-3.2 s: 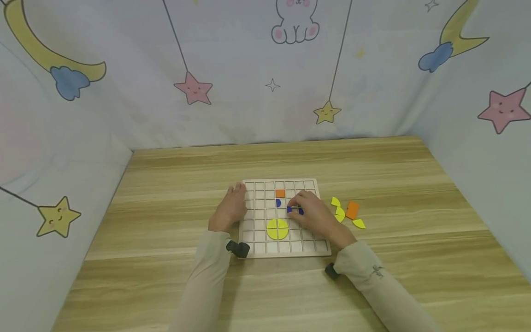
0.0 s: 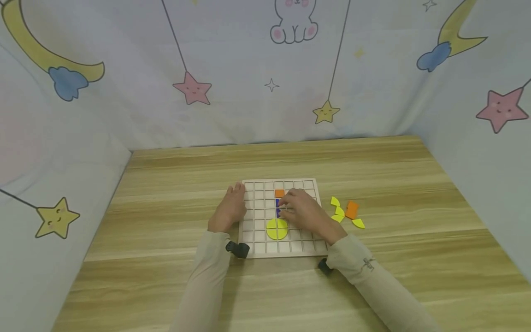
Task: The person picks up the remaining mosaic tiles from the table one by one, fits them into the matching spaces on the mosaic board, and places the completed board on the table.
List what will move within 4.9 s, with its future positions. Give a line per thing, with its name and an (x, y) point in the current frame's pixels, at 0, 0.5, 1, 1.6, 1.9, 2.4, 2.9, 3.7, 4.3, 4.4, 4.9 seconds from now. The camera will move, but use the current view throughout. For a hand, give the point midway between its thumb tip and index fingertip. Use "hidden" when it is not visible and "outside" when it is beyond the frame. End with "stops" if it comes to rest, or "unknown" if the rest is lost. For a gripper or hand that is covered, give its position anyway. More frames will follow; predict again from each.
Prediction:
right hand: (275, 209) (282, 207) (288, 206) (295, 204) (299, 202) (307, 201) (314, 200) (322, 199) (328, 200) stops

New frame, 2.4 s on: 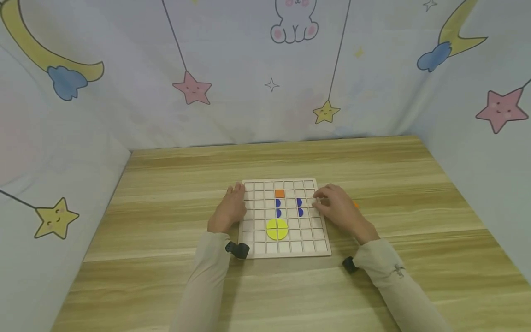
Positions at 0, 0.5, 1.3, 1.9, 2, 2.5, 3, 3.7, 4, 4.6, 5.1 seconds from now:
yellow quarter-circle tile: (335, 201) (335, 201) (335, 201) (335, 200) (335, 200) (335, 200) (335, 200) (333, 198) (331, 197) (328, 196) (325, 196)
right hand: (307, 201) (314, 200) (322, 199) (328, 200) (329, 201) (328, 201) (329, 201) (326, 199) (325, 197) (321, 196) (319, 197)

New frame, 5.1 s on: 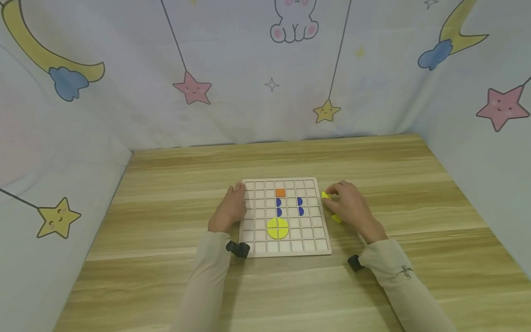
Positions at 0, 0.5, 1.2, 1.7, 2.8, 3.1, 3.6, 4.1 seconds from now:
yellow quarter-circle tile: (325, 196) (321, 197) (314, 200) (311, 202) (300, 214) (298, 218) (295, 221) (294, 221)
right hand: (319, 196) (314, 197) (309, 200) (305, 203) (293, 215) (290, 219) (289, 222) (288, 222)

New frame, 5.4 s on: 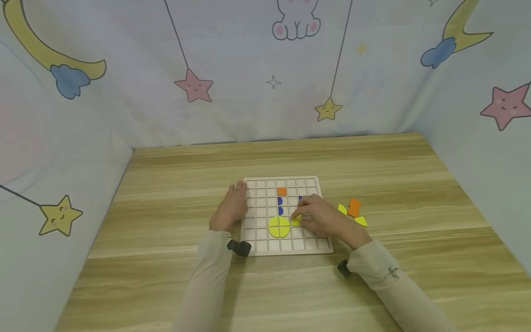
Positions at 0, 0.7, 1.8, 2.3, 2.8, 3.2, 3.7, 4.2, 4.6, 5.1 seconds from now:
yellow quarter-circle tile: (342, 209) hidden (341, 209) (340, 209) (340, 208) (339, 207) (334, 202) (327, 203) (321, 207) (315, 210)
right hand: (291, 219) (315, 199) (338, 206) (337, 208) (335, 208) (334, 207) (330, 202) (323, 203) (317, 205) (311, 210)

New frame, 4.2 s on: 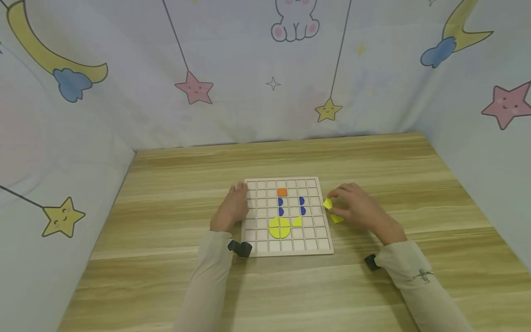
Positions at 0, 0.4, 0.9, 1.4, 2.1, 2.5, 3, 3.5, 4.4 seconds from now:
yellow quarter-circle tile: (328, 204) (322, 207) (316, 211) (308, 221) stops
right hand: (323, 204) (318, 206) (311, 211) (307, 219) (307, 221) (316, 210) (327, 209) (331, 217) (330, 215)

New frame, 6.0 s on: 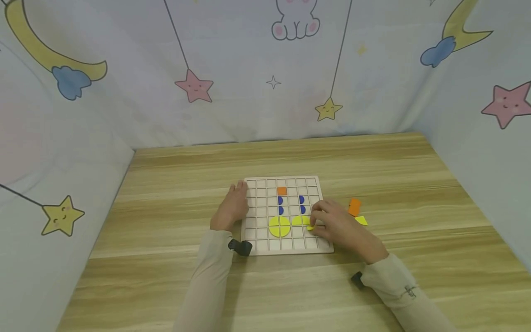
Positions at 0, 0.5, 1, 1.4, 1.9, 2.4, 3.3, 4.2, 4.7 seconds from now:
yellow quarter-circle tile: (362, 219) (362, 219) (362, 219) (362, 219) (362, 219) (362, 219) (360, 220) (357, 216) (345, 211)
right hand: (306, 228) (309, 230) (308, 227) (308, 227) (319, 216) (339, 213) (354, 221) (353, 217) (341, 213)

